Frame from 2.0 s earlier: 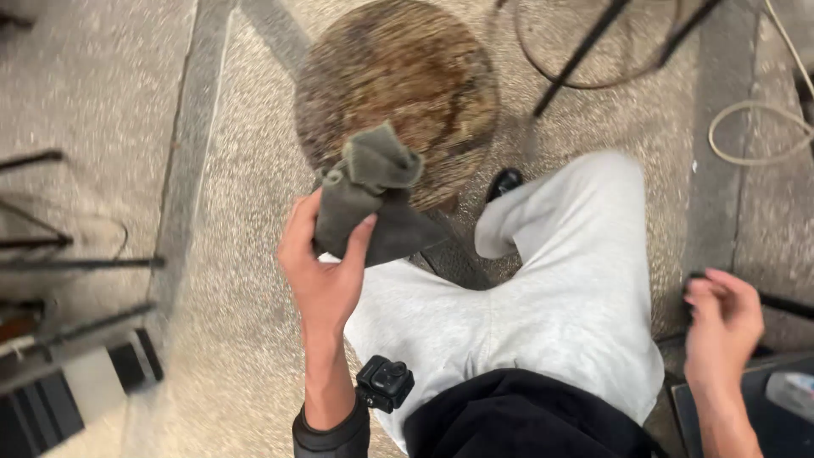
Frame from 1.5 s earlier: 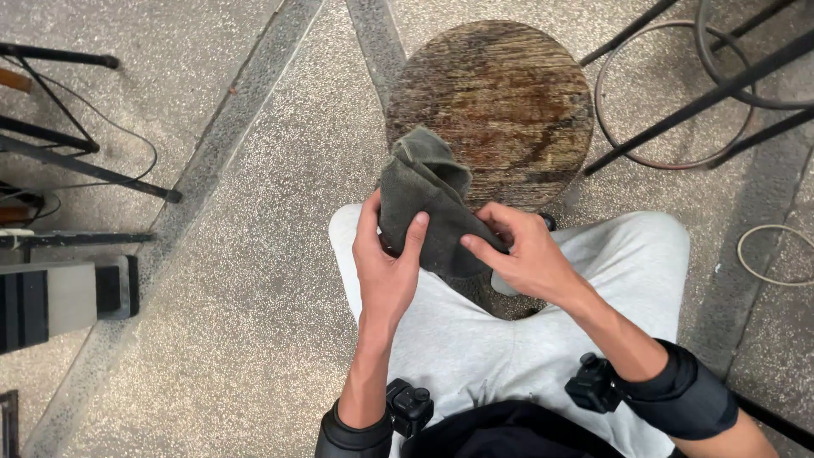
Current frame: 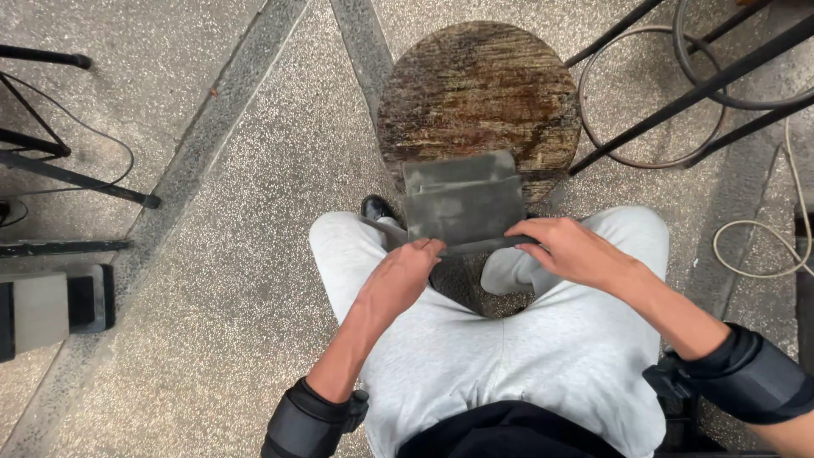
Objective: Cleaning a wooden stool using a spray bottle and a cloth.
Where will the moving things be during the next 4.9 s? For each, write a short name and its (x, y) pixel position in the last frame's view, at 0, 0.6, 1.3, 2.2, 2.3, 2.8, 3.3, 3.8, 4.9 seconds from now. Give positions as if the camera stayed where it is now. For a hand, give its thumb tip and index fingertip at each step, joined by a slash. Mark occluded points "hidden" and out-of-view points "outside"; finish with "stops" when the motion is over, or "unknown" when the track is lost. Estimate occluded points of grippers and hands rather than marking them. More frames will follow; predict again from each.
dark grey-green cloth: (463, 207) (463, 193) (479, 158) (475, 209) (478, 191) (472, 185) (462, 213) (405, 125) (461, 222)
left hand: (426, 259)/(439, 245) (426, 187)/(419, 162) (428, 175)/(446, 137) (436, 223)/(451, 195) (430, 202)/(450, 165) (439, 211)/(457, 179) (421, 228)/(443, 207) (371, 140)/(398, 103) (436, 239)/(441, 224)
right hand: (524, 251)/(509, 233) (491, 178)/(494, 152) (524, 166)/(504, 134) (529, 229)/(489, 200) (529, 199)/(491, 170) (516, 207)/(484, 175) (512, 221)/(477, 195) (444, 145)/(415, 108) (507, 233)/(473, 210)

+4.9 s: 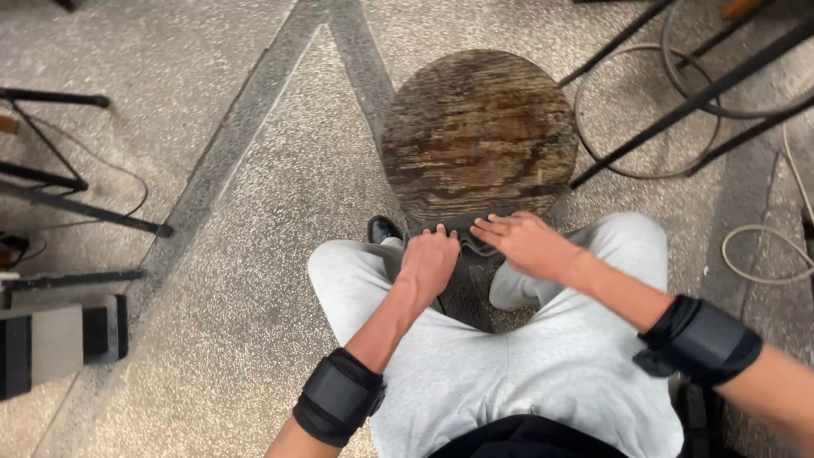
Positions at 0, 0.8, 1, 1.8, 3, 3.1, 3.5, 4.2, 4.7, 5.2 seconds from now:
dark grey-green cloth: (467, 234) (521, 162) (520, 185) (524, 157) (496, 213) (498, 207) (505, 172) (532, 137) (518, 199) (459, 104)
left hand: (442, 251)/(447, 236) (495, 191)/(507, 157) (494, 210)/(505, 178) (489, 184)/(511, 149) (478, 227)/(495, 205) (479, 224)/(493, 204) (465, 178)/(482, 167) (502, 170)/(525, 134) (486, 216)/(513, 192) (428, 110)/(445, 93)
right hand: (512, 244)/(478, 222) (566, 183)/(537, 147) (560, 201)/(535, 169) (567, 173)/(541, 138) (547, 219)/(514, 198) (544, 218)/(514, 194) (555, 170)/(521, 159) (581, 157)/(547, 124) (560, 230)/(540, 195) (503, 116)/(477, 85)

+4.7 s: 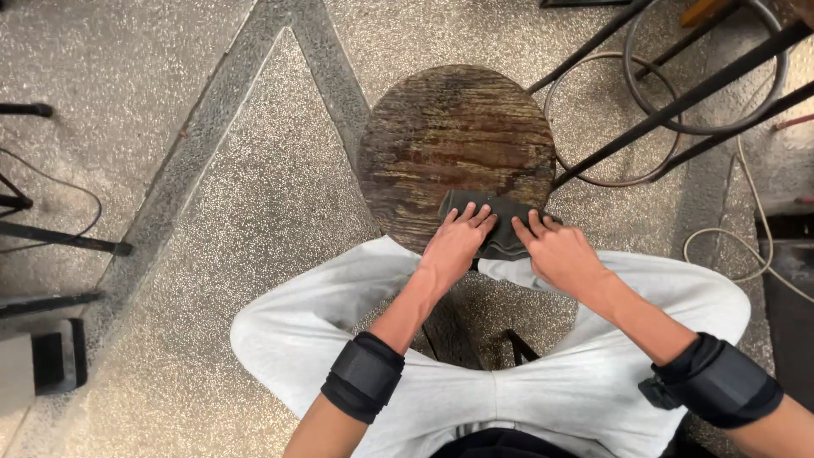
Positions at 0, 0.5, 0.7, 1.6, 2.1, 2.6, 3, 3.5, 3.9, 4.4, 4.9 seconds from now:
dark grey-green cloth: (499, 224) (434, 132) (410, 123) (441, 231) (448, 199) (446, 107) (488, 109) (516, 196) (495, 232) (452, 73) (411, 120)
left hand: (467, 241)/(493, 216) (402, 136)/(418, 118) (385, 136)/(402, 105) (432, 258)/(427, 232) (416, 223)/(419, 186) (437, 134)/(432, 99) (477, 139)/(481, 103) (492, 219)/(512, 189) (464, 252)/(492, 229) (410, 90)/(441, 45) (382, 154)/(399, 111)
right hand: (542, 255)/(520, 220) (481, 146)/(452, 114) (455, 133)/(421, 103) (487, 251)/(446, 229) (490, 180)/(453, 174) (486, 86)/(441, 82) (539, 110)/(495, 89) (563, 222)/(536, 181) (538, 265)/(519, 221) (496, 89)/(471, 55) (447, 128)/(414, 108)

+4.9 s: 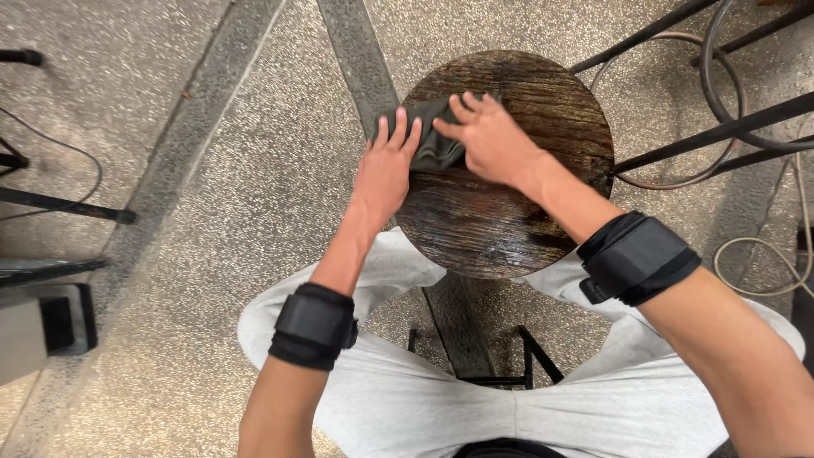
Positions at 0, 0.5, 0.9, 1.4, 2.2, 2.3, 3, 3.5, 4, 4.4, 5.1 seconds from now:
dark grey-green cloth: (432, 132) (441, 250) (489, 307) (492, 120) (533, 146) (536, 165) (505, 290) (441, 172) (457, 220) (472, 275) (413, 134)
left hand: (395, 168)/(419, 120) (420, 280)/(420, 245) (444, 334)/(457, 293) (448, 149)/(471, 100) (495, 169)/(520, 128) (498, 185)/(524, 147) (459, 310)/(493, 280) (399, 207)/(420, 160) (443, 250)/(440, 215) (460, 296)/(453, 261) (402, 177)/(385, 140)
right hand: (474, 146)/(438, 119) (486, 272)/(445, 250) (541, 317)/(495, 298) (540, 130)/(505, 99) (588, 170)/(554, 130) (589, 191)/(558, 151) (536, 334)/(525, 290) (504, 185)/(461, 152) (513, 236)/(461, 210) (532, 299)/(480, 272) (445, 109)/(406, 104)

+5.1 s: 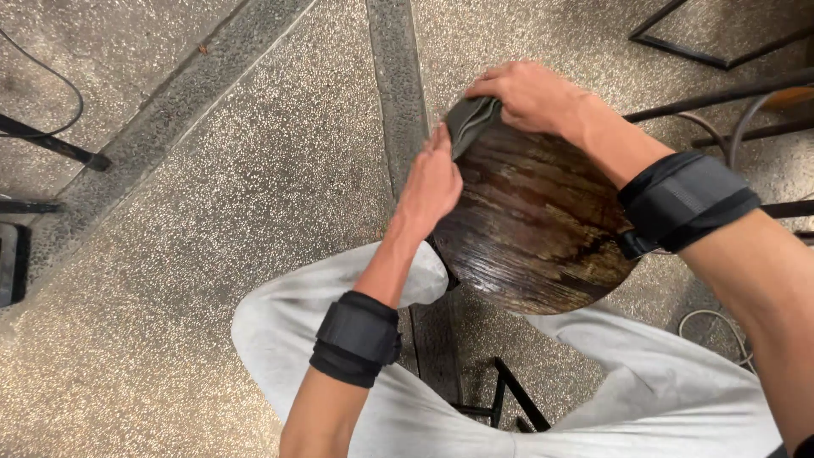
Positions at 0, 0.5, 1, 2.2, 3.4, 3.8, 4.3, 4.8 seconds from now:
dark grey-green cloth: (471, 120) (497, 99) (533, 90) (624, 224) (471, 116) (422, 174) (437, 142) (542, 111)
left hand: (446, 160)/(439, 119) (471, 126)/(471, 113) (501, 101)/(504, 93) (608, 202)/(628, 193) (460, 132)/(452, 123) (426, 191)/(413, 205) (426, 169)/(425, 173) (507, 109)/(520, 94)
right hand: (510, 102)/(473, 88) (531, 84)/(510, 81) (574, 96)/(557, 86) (624, 257)/(629, 262) (499, 123)/(490, 104) (439, 176)/(424, 153) (461, 146)/(444, 121) (564, 129)/(565, 106)

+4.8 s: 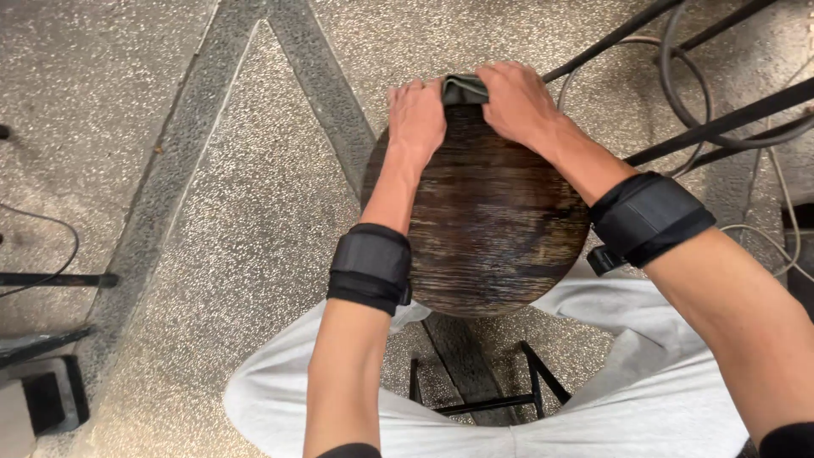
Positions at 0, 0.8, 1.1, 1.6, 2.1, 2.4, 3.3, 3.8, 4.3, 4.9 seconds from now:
dark grey-green cloth: (463, 89) (560, 165) (570, 190) (572, 188) (509, 104) (423, 114) (368, 224) (395, 244) (435, 269) (492, 259)
left hand: (427, 99)/(438, 79) (540, 155)/(562, 130) (553, 185)/(574, 167) (555, 188)/(578, 166) (479, 110)/(497, 78) (387, 138)/(391, 101) (367, 261)/(352, 224) (403, 286)/(369, 256) (456, 304)/(412, 280) (479, 319)/(470, 283)
right hand: (490, 100)/(483, 76) (582, 189)/(582, 180) (575, 221)/(576, 220) (569, 220)/(570, 223) (523, 133)/(542, 92) (433, 156)/(429, 100) (395, 252)/(370, 218) (408, 286)/(388, 249) (456, 312)/(430, 281) (497, 325)/(487, 278)

